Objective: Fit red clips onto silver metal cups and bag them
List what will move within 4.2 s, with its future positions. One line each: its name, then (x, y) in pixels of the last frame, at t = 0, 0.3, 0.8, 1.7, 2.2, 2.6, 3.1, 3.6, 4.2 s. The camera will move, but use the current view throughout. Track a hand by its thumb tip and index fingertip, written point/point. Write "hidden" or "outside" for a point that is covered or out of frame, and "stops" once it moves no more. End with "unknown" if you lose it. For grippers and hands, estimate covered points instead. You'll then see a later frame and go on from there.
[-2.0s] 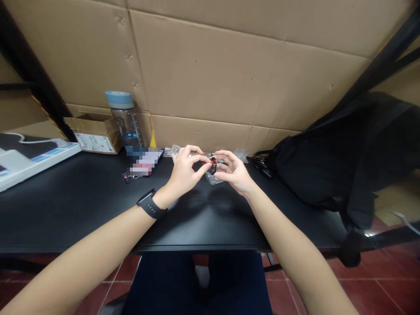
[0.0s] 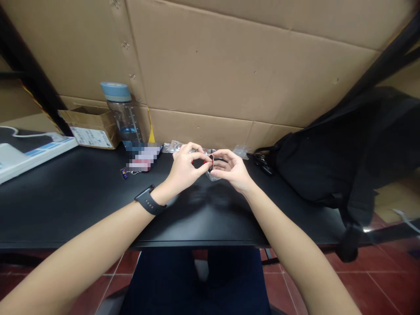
right hand: (213, 175)/(216, 155) (213, 171)/(217, 154) (215, 166)/(220, 153) (211, 170)/(216, 155) (210, 172)/(215, 156) (208, 167)/(211, 158) (212, 166)/(212, 162) (213, 164)/(209, 164) (214, 166)/(214, 168)

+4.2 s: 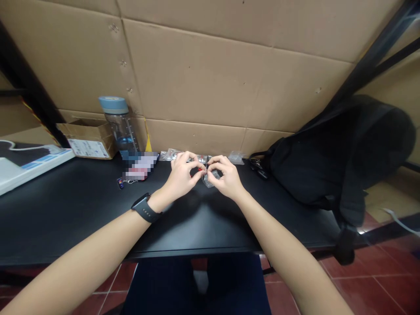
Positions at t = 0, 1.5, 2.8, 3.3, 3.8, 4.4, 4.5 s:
silver metal cup: (205, 171) (204, 173) (204, 170) (205, 174) (201, 174) (202, 177) (204, 184)
small red clip: (201, 169) (203, 169) (201, 166) (203, 169) (205, 175) (205, 177) (207, 183)
left hand: (203, 170)/(204, 171) (207, 184)/(208, 169) (205, 177)/(204, 164) (205, 181)/(206, 168) (201, 181)/(202, 167) (198, 186)/(202, 164) (185, 175)/(194, 162)
right hand: (209, 172)/(208, 174) (209, 175)/(210, 176) (208, 170)/(206, 173) (209, 174)/(208, 177) (210, 176)/(210, 177) (207, 178)/(207, 180) (209, 185)/(209, 186)

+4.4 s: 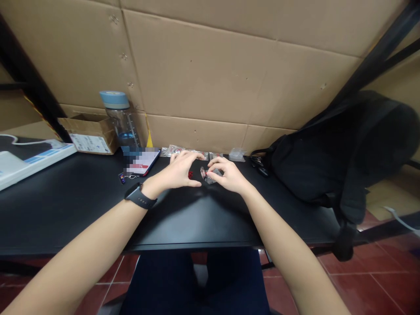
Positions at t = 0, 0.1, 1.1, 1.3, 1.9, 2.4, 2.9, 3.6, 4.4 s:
silver metal cup: (203, 173) (205, 180) (206, 200) stops
silver metal cup: hidden hidden (230, 177) (230, 177) (229, 177) (230, 176) (230, 177) (210, 161) (207, 163)
small red clip: (206, 173) (207, 179) (209, 199) stops
small red clip: hidden (187, 167) (187, 167) (187, 161) (200, 163) (200, 164) (201, 164) stops
left hand: (199, 181)/(203, 161) (186, 171)/(196, 158) (185, 165)/(182, 168) (185, 160)/(184, 163) (200, 165)/(200, 160) (199, 163)/(201, 162) (201, 165)/(201, 165) (204, 163)/(204, 163) (204, 162)/(205, 164)
right hand: (208, 174)/(208, 176) (210, 181)/(210, 182) (231, 183)/(227, 172) (231, 183)/(226, 172) (232, 183)/(226, 173) (232, 183)/(228, 173) (232, 183)/(227, 173) (211, 173)/(212, 155) (207, 174)/(211, 158)

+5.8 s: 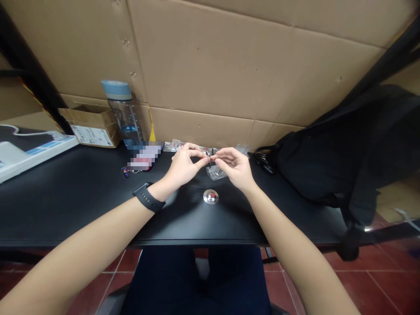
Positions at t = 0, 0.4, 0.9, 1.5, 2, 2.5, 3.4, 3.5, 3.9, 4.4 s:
silver metal cup: (211, 197) (211, 197) (211, 197) (211, 197) (211, 197) (212, 196) (215, 159) (215, 160) (215, 161) (222, 159)
silver metal cup: (209, 160) (213, 163) (213, 167) (209, 170) (204, 166) (202, 160) (210, 159) (210, 159) (212, 161) (220, 159)
small red clip: (213, 195) (213, 195) (213, 195) (213, 195) hidden hidden (217, 160) (217, 161) (221, 162) (227, 158)
small red clip: (209, 159) (213, 163) (215, 164) (211, 167) (202, 162) (199, 157) (208, 159) (208, 159) (209, 160) (216, 158)
left hand: (208, 159)/(207, 160) (211, 162)/(210, 162) (216, 170)/(214, 166) (212, 172)/(211, 169) (203, 162)/(202, 163) (199, 158)/(200, 160) (211, 159)/(207, 160) (210, 160)/(207, 161) (211, 161)/(208, 162) (211, 167)/(210, 165)
right hand: (215, 163)/(217, 156) (214, 162)/(220, 153) (217, 164)/(221, 154) (217, 167)/(216, 159) (210, 194)/(210, 187) (218, 192)/(213, 196) (216, 160)/(216, 161) (215, 162)/(215, 157) (215, 171)/(212, 154) (222, 168)/(220, 150)

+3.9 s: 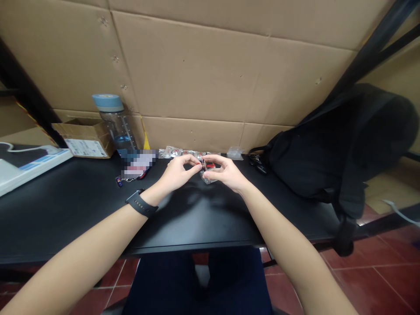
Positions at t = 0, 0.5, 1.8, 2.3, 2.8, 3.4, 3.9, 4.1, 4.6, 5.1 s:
silver metal cup: (205, 165) (212, 162) (223, 172) (221, 183) (214, 184) (210, 182) (208, 179) (207, 177) stops
silver metal cup: (203, 165) (210, 162) (221, 173) (219, 185) (212, 185) (208, 183) (207, 180) (206, 178) stops
small red clip: (211, 165) (217, 162) (224, 171) (224, 182) (217, 183) (211, 179) hidden hidden hidden hidden
small red clip: (200, 164) (206, 162) hidden (218, 191) hidden hidden hidden hidden hidden hidden
left hand: (202, 166)/(200, 167) (202, 171)/(202, 169) (204, 184)/(204, 178) (209, 188)/(205, 183) (207, 190)/(210, 181) (208, 191)/(209, 181) (208, 190)/(208, 180) (207, 190)/(208, 177) (206, 189)/(206, 168) (205, 188)/(206, 169)
right hand: (205, 175)/(202, 158) (212, 171)/(210, 154) (223, 182)/(222, 176) (224, 192)/(223, 187) (220, 192)/(214, 188) (214, 188)/(207, 181) (210, 184)/(206, 171) (209, 181)/(206, 167) (208, 175)/(210, 166) (207, 175)/(206, 165)

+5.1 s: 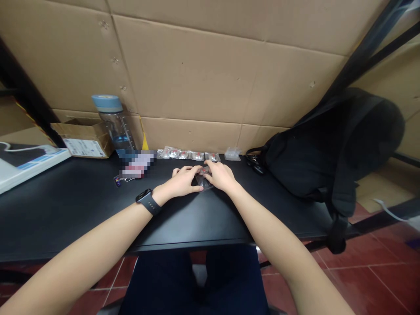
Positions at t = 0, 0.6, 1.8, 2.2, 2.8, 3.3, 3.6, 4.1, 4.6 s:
silver metal cup: (204, 174) (204, 172) (202, 172) (202, 173) (202, 167) (201, 159) (201, 160) (200, 158) hidden
silver metal cup: (203, 175) (203, 173) (201, 173) (200, 174) (201, 167) (200, 159) (200, 160) (199, 159) hidden
small clear plastic bag: (204, 179) (205, 177) (202, 173) (202, 173) (201, 168) (200, 160) (200, 160) (200, 159) (210, 154)
left hand: (203, 188)/(204, 169) (198, 177)/(200, 174) (197, 179)/(201, 168) (198, 179)/(200, 173) (195, 169)/(193, 172) (193, 162)/(192, 163) (194, 162)/(193, 164) (194, 168)/(195, 169) unknown
right hand: (205, 175)/(204, 165) (211, 175)/(210, 172) (205, 179)/(203, 171) (209, 175)/(206, 172) (208, 170)/(207, 171) (206, 162)/(204, 163) (206, 163)/(205, 164) (207, 158)/(206, 161) (197, 153)/(201, 153)

